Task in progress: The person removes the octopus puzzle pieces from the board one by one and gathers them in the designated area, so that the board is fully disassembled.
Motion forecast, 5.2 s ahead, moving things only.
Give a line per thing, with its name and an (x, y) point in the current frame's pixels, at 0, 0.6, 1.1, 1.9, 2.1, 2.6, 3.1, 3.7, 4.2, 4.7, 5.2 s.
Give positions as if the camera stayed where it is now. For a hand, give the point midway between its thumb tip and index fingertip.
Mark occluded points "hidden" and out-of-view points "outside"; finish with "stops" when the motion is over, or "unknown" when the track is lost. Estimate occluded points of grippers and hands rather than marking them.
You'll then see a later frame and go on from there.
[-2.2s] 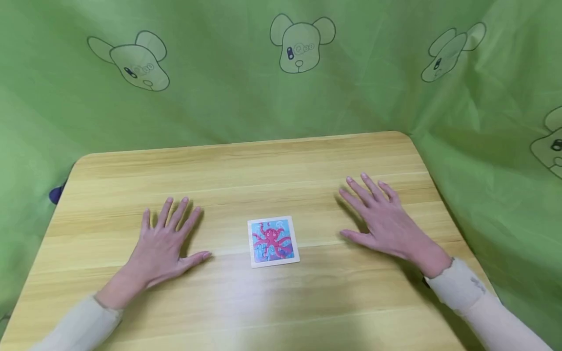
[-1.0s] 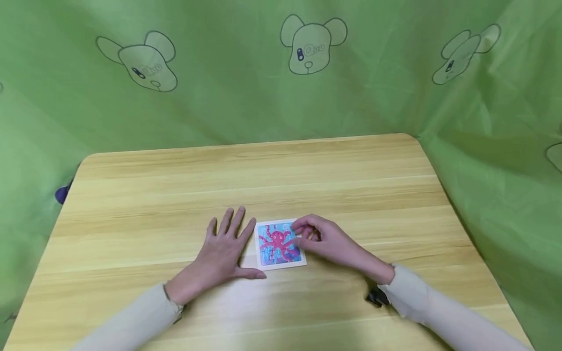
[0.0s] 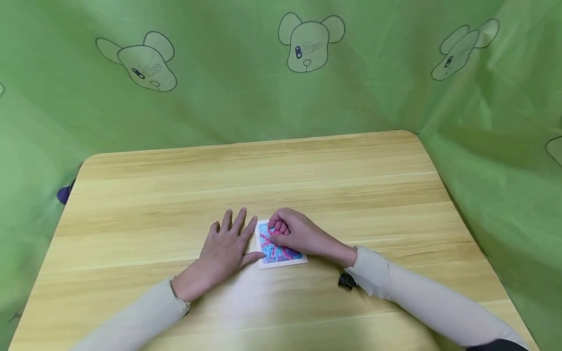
blue corner puzzle piece: (264, 230) (265, 229) (265, 229) (287, 217) (296, 216) (325, 215) (330, 213) stops
left hand: (274, 234) (274, 234) (274, 234) (279, 246) stops
right hand: (284, 232) (285, 228) (283, 224) (305, 213) (315, 212) (341, 211) (347, 209) (343, 213) (333, 214) (301, 228) (284, 230)

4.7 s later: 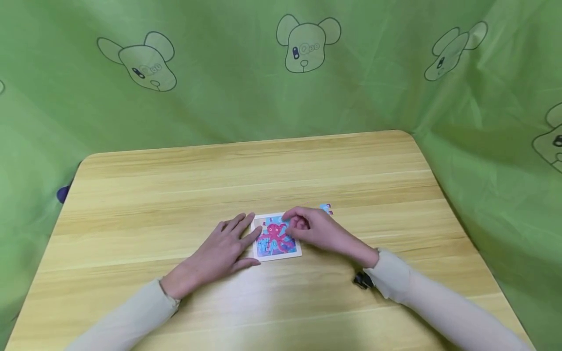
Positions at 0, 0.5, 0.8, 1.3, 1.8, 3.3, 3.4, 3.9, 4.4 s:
blue puzzle piece with octopus head: (274, 222) (274, 222) (274, 222) (272, 222) (274, 220) (285, 217) (289, 216) (321, 207) (343, 205)
right hand: (298, 225) (282, 228) (280, 228) (280, 228) (285, 223) (304, 216) (309, 214) (339, 207) (361, 202)

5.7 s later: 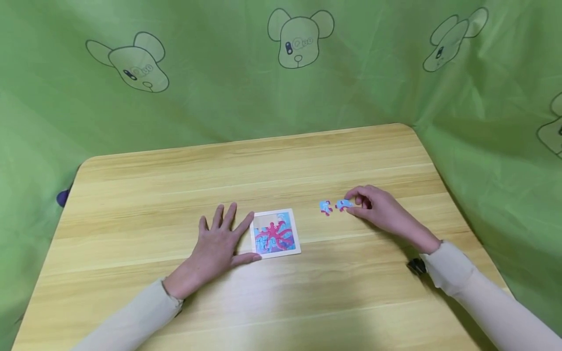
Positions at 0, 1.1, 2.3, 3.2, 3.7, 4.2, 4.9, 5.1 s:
right hand: (360, 205) (356, 202) (293, 226) (294, 225) (292, 223) (293, 223) (293, 222) (294, 218)

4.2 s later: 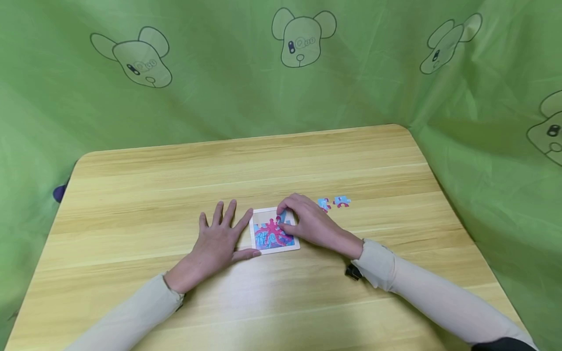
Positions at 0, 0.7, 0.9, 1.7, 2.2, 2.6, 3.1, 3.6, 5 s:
blue corner puzzle piece: (286, 215) (285, 216) (285, 213) (303, 207) (337, 202) (358, 201) stops
right hand: (293, 220) (293, 219) (294, 215) (314, 208) (349, 206) (371, 204) (374, 204) (374, 205) (281, 230)

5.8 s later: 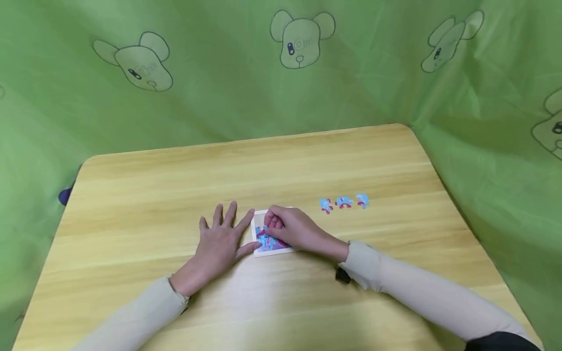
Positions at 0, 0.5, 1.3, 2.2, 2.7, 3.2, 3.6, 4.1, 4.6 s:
blue puzzle piece with red tentacle: (263, 232) (270, 227) (317, 229) (333, 222) stops
right hand: (280, 228) (289, 223) (337, 225) (349, 219) (333, 222) (304, 228) (293, 229) (290, 230) (288, 226)

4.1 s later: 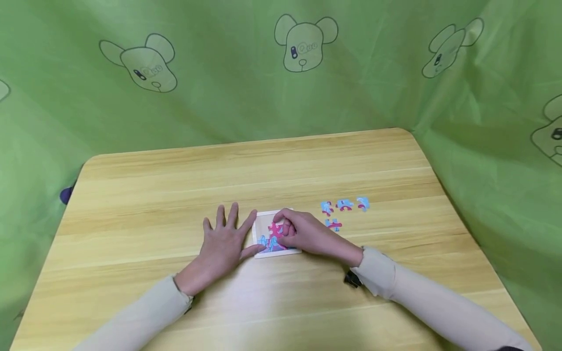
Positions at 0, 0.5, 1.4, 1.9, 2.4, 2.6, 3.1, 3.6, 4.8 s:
red octopus body puzzle piece: (276, 231) (275, 230) (284, 235) (312, 233) (340, 229) (347, 227) (351, 223) stops
right hand: (290, 231) (289, 228) (301, 230) (327, 229) (355, 223) (362, 221) (366, 217) (367, 218) (307, 229)

